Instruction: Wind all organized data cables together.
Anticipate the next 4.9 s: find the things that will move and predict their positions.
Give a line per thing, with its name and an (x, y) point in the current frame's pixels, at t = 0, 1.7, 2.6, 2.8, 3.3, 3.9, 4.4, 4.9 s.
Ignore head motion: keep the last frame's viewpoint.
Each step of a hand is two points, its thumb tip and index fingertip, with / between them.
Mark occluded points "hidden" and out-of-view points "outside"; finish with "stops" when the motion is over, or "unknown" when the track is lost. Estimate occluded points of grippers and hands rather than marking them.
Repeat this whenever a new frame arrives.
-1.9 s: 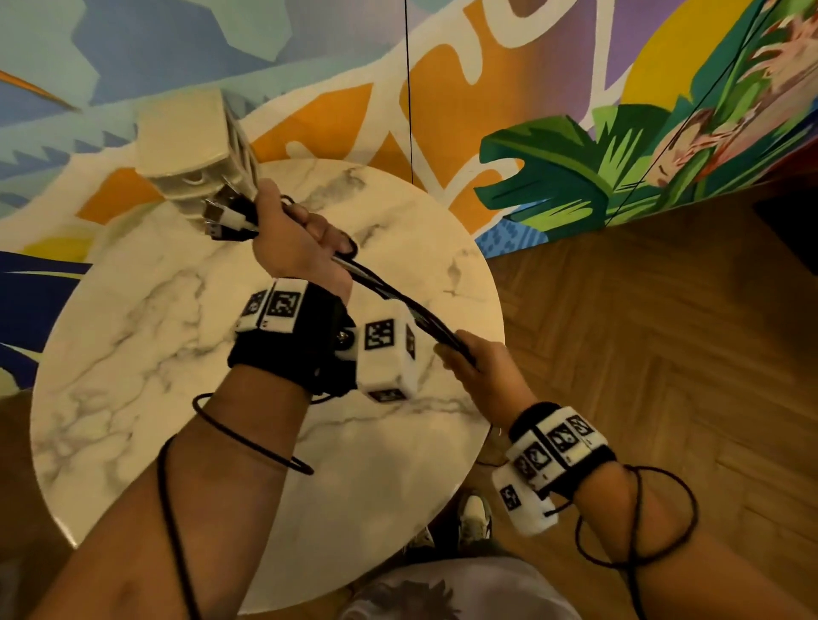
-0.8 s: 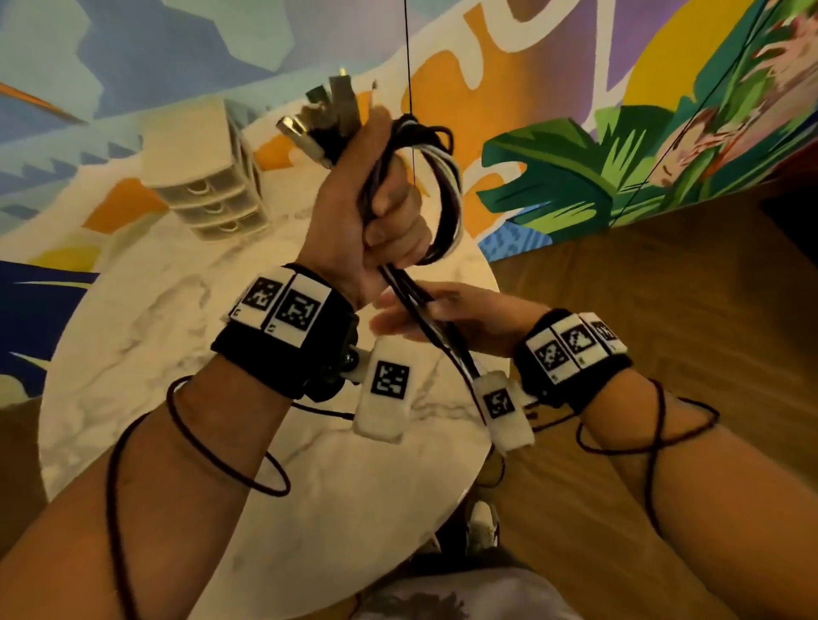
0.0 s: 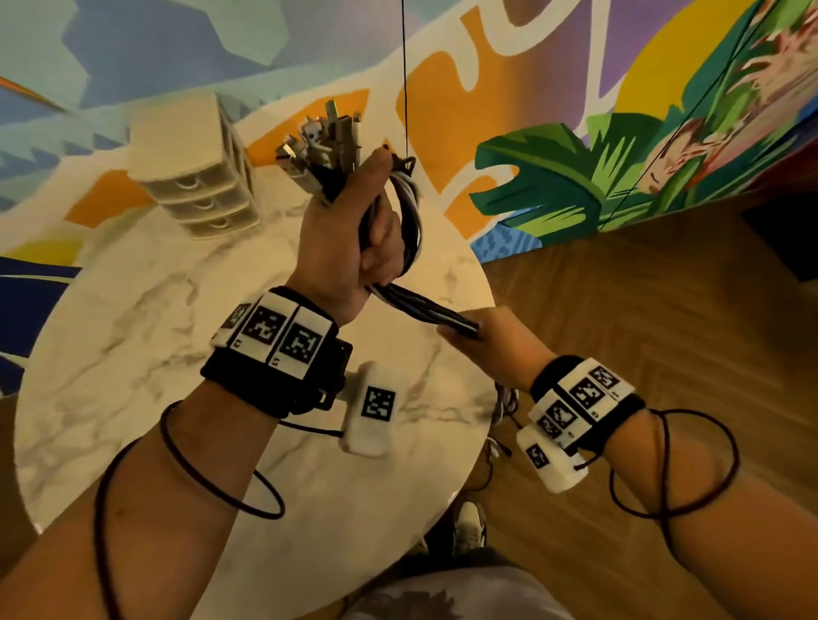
bundle of black and white data cables: (373, 217) (310, 240) (343, 245) (318, 232) (338, 219) (436, 291) (435, 322) (374, 280)
left hand: (387, 164)/(373, 242) (262, 172)/(302, 216) (344, 196)/(329, 269) (301, 167)/(306, 240) (323, 152)/(338, 217) (476, 312)/(449, 340) (428, 357)/(411, 357) (374, 307)/(371, 324)
right hand: (443, 329)/(464, 348) (403, 315)/(409, 338) (418, 315)/(432, 346) (407, 341)/(413, 309) (420, 326)/(443, 342) (442, 363)/(464, 355) (454, 286)/(493, 296) (381, 242)/(382, 281)

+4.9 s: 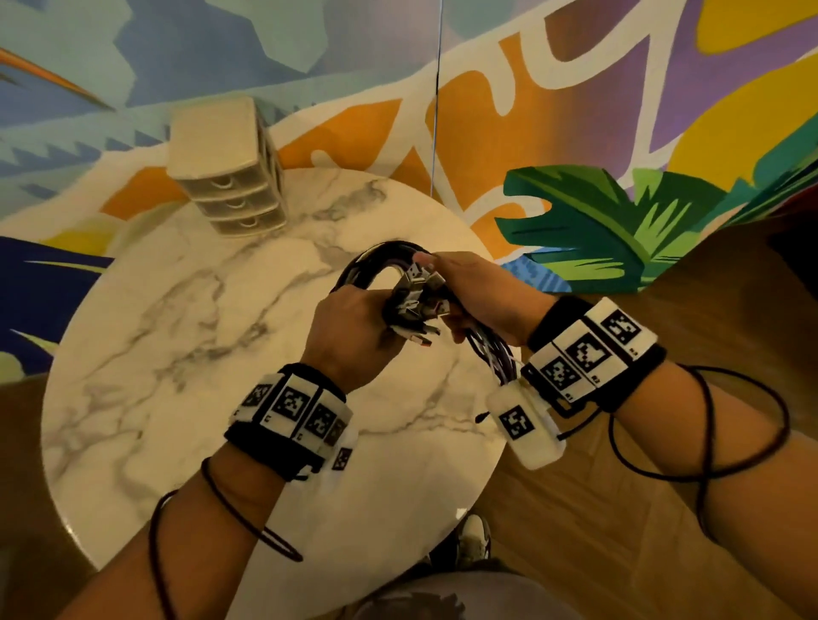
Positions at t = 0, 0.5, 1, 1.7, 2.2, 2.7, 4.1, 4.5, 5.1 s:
bundle of black and white data cables: (406, 288) (355, 305) (265, 336) (287, 345) (330, 368) (222, 324) (298, 339) (274, 351) (265, 358)
left hand: (407, 315)/(400, 331) (358, 319)/(360, 339) (286, 293)/(297, 305) (291, 374)/(306, 366) (335, 412)/(342, 402) (226, 310)/(246, 302) (324, 339)/(322, 356) (294, 320)/(309, 340) (280, 336)/(292, 328)
right hand: (416, 251)/(413, 289) (382, 282)/(383, 333) (288, 385)/(283, 395) (340, 402)/(360, 402) (355, 379)/(367, 380) (318, 412)/(305, 358) (330, 314)/(331, 358) (294, 328)/(301, 363) (289, 359)/(283, 356)

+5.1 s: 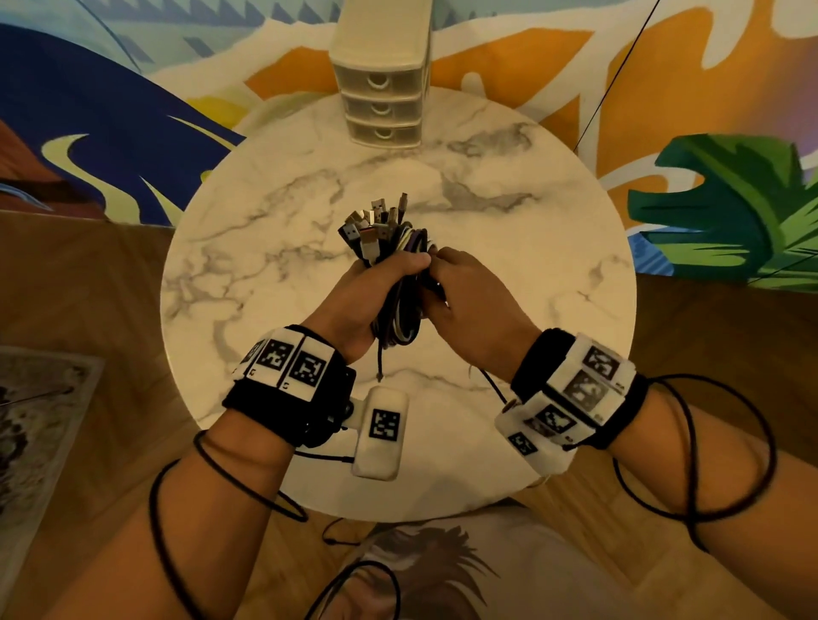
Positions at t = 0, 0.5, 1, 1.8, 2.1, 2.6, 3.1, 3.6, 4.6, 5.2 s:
bundle of black and white data cables: (399, 275) (391, 277) (379, 259) (443, 338) (424, 304) (428, 329) (380, 268) (381, 249) (416, 299) (432, 307)
left hand: (422, 258)/(437, 253) (413, 274)/(428, 261) (398, 264)/(403, 256) (433, 388)/(439, 378) (422, 345)/(427, 342) (431, 364)/(450, 347) (409, 282)/(412, 297) (432, 242)/(421, 234) (416, 342)/(420, 335) (452, 354)/(458, 319)
right hand: (421, 284)/(412, 278) (405, 289)/(403, 290) (416, 314)/(450, 265) (465, 319)/(487, 320) (452, 264)/(463, 294) (434, 261)/(454, 290) (416, 258)/(426, 304) (395, 316)/(399, 351) (437, 276)/(467, 290) (459, 216)/(475, 235)

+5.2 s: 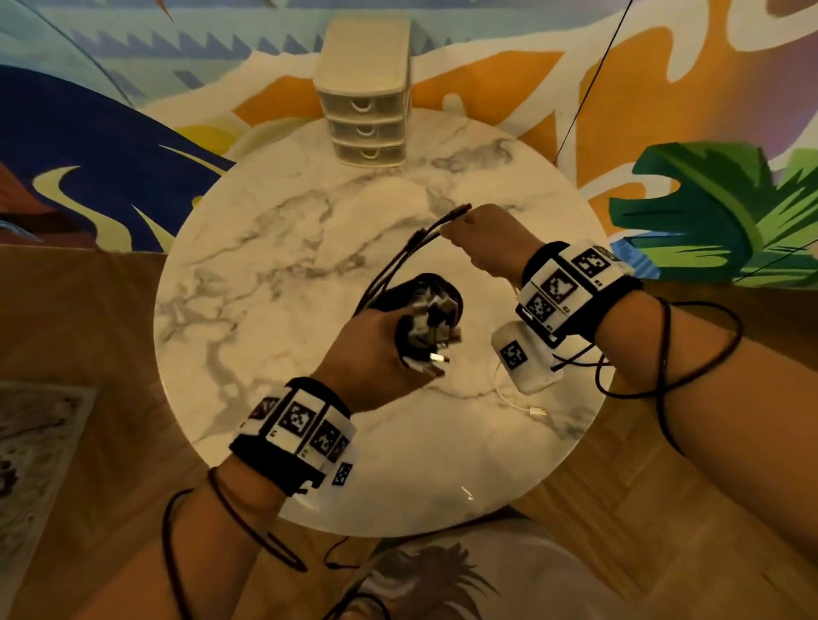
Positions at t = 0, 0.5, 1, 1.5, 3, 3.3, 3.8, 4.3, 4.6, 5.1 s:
bundle of black and white data cables: (422, 317) (407, 322) (382, 273) (393, 260) (389, 300) (402, 313) (385, 292) (380, 284) (373, 283) (380, 288)
left hand: (442, 361)/(447, 327) (437, 375)/(432, 336) (412, 292)/(409, 302) (411, 255)/(419, 241) (414, 309)/(427, 296) (403, 314)/(401, 306) (388, 297)/(390, 291) (384, 290)/(390, 279) (371, 285)/(376, 267) (386, 292)/(391, 278)
right hand: (444, 229)/(459, 246) (446, 251)/(475, 263) (420, 265)/(444, 301) (383, 363)/(416, 387) (412, 284)/(409, 297) (407, 286)/(400, 273) (424, 260)/(429, 265) (460, 278)/(453, 269) (438, 290)/(422, 263) (405, 279)/(392, 270)

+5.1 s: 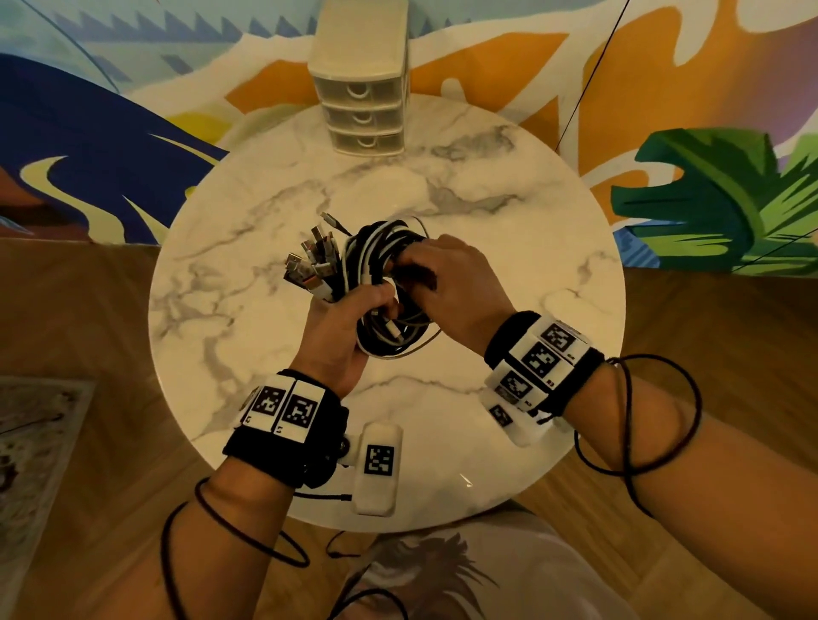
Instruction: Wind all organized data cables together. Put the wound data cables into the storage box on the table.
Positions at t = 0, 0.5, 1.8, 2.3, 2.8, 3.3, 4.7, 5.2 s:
bundle of black and white data cables: (381, 284) (380, 276) (485, 270) (437, 252) (316, 203) (285, 165) (347, 125) (329, 156)
small translucent plastic drawer: (367, 143) (367, 143) (367, 143) (367, 143) (367, 143) (359, 147) hidden (306, 88)
left hand: (387, 288)/(392, 275) (380, 278)/(382, 270) (483, 270)/(485, 263) (425, 246)/(428, 225) (303, 193)/(304, 177) (277, 166)/(276, 145) (322, 111)/(335, 103) (311, 147)/(322, 138)
right hand: (406, 275)/(392, 265) (438, 275)/(441, 270) (492, 238)/(478, 250) (439, 212)/(432, 231) (348, 157)/(345, 187) (357, 170)/(366, 142) (350, 163)/(346, 158) (379, 134)/(366, 131)

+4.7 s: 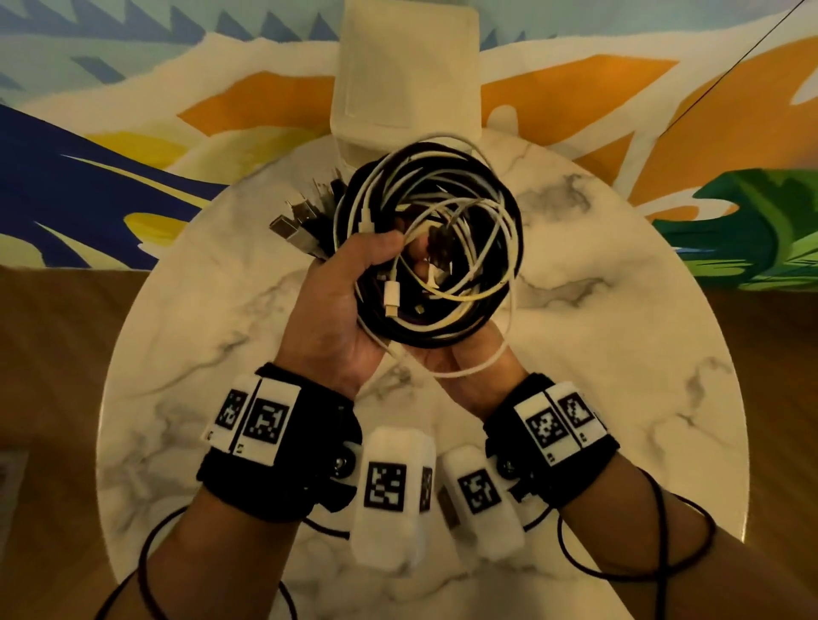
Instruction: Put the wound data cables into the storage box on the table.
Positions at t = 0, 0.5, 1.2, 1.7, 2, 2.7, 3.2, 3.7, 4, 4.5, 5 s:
bundle of black and white data cables: (424, 243) (391, 290) (396, 306) (397, 305) (388, 296) (390, 295) (401, 296) (419, 298) (419, 297) (416, 294) (397, 286)
left hand: (400, 245)/(415, 222) (371, 289)/(381, 264) (381, 301)/(385, 276) (381, 299)/(386, 278) (368, 290)/(378, 268) (381, 291)/(390, 272) (385, 295)/(397, 280) (399, 301)/(404, 278) (400, 302)/(399, 273) (395, 304)/(392, 267) (379, 293)/(381, 265)
right hand: (421, 293)/(404, 270) (466, 248)/(448, 244) (453, 249)/(411, 293) (447, 233)/(395, 281) (450, 264)/(411, 280) (438, 241)/(406, 258) (492, 196)/(470, 196) (485, 220)/(480, 242) (453, 253)/(436, 263) (441, 286)/(434, 288) (431, 219)/(414, 233)

